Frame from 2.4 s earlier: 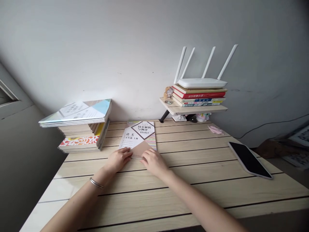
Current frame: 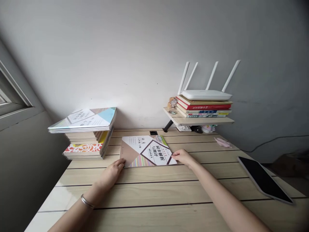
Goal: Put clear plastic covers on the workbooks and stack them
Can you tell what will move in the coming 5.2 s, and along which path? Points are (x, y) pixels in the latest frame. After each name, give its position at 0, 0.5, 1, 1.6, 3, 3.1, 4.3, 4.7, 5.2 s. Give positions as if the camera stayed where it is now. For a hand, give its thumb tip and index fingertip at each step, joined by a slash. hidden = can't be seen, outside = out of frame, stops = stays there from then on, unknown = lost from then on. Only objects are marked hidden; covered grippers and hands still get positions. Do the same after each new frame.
left hand: (122, 167)/(126, 166) (114, 160)/(118, 159) (129, 163)/(130, 164) (123, 161)/(125, 164) (136, 162)/(136, 164) (136, 161)/(135, 164) (136, 160)/(138, 159) (137, 169)/(139, 172) (127, 170)/(127, 173)
right hand: (170, 157)/(171, 159) (172, 152)/(171, 151) (141, 159)/(139, 158) (156, 163)/(155, 163) (157, 136)/(156, 134) (157, 136)/(156, 135) (159, 155)/(158, 156) (141, 170)/(141, 170) (166, 169)/(164, 170)

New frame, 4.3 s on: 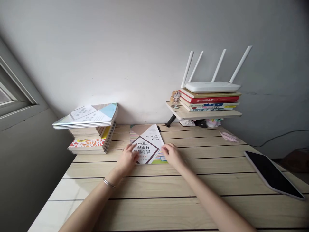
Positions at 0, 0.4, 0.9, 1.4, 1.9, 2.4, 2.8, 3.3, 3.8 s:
left hand: (138, 155)/(140, 153) (139, 163)/(141, 166) (129, 164)/(130, 167) (133, 166)/(129, 165) (132, 161)/(134, 161) (120, 149)/(123, 150) (132, 163)/(130, 160) (127, 147)/(127, 145) (140, 155)/(141, 158)
right hand: (161, 149)/(160, 151) (143, 164)/(143, 164) (168, 163)/(166, 164) (167, 151)/(167, 154) (161, 145)/(165, 148) (156, 151)/(157, 155) (170, 141)/(168, 139) (174, 152)/(173, 152) (147, 156)/(147, 157)

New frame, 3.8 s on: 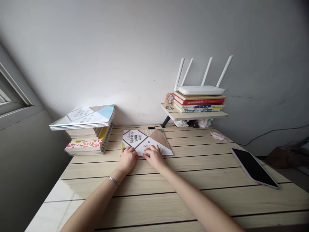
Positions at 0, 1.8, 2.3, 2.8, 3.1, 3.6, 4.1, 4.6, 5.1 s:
white and tan Chinese workbook: (146, 142) (146, 143) (151, 140) (138, 129) (97, 111) (87, 116) (86, 117) (119, 125) (156, 155)
stack of white and blue workbooks: (85, 117) (85, 117) (85, 117) (85, 117) (85, 117) (85, 117) (82, 123) (113, 132) (155, 160)
left hand: (137, 155)/(138, 157) (126, 142)/(124, 142) (127, 140)/(121, 141) (104, 131)/(102, 131) (61, 117)/(60, 116) (57, 124)/(55, 122) (61, 124)/(59, 125) (87, 115)/(83, 112) (131, 131)/(130, 131)
right hand: (143, 156)/(144, 156) (166, 147)/(169, 148) (172, 150)/(171, 154) (161, 137)/(162, 138) (119, 114)/(120, 116) (100, 118)/(106, 117) (102, 118)/(105, 120) (137, 135)/(137, 133) (153, 177)/(158, 177)

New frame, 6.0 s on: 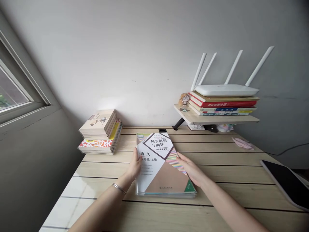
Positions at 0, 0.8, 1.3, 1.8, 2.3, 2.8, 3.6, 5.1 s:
white and tan Chinese workbook: (161, 162) (163, 161) (165, 156) (169, 143) (168, 141) stops
stack of white and blue workbooks: (162, 168) (163, 167) (166, 161) (169, 149) (168, 147) stops
pile of beige and floral books: (100, 132) (100, 132) (100, 132) (100, 132) (100, 132) (100, 132) (100, 132) (113, 136)
left hand: (143, 155)/(135, 147) (146, 157)/(143, 157) (147, 152)/(144, 152) (154, 140)/(150, 139) (152, 145)/(148, 139) (154, 147)/(148, 139) (79, 142)/(79, 145) (107, 148)/(108, 152)
right hand: (174, 156)/(172, 151) (173, 161)/(172, 163) (176, 156)/(174, 154) (177, 145)/(177, 144) (176, 142)/(176, 141) (177, 142)/(176, 143) (116, 146)/(118, 149) (127, 145)/(129, 152)

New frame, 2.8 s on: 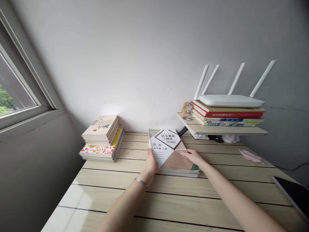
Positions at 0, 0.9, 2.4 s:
pile of beige and floral books: (102, 138) (102, 138) (117, 143)
left hand: (157, 156)/(150, 147) (80, 147)/(80, 150) (109, 155)/(109, 159)
right hand: (180, 151)/(179, 152) (118, 153)/(119, 156) (128, 152)/(130, 160)

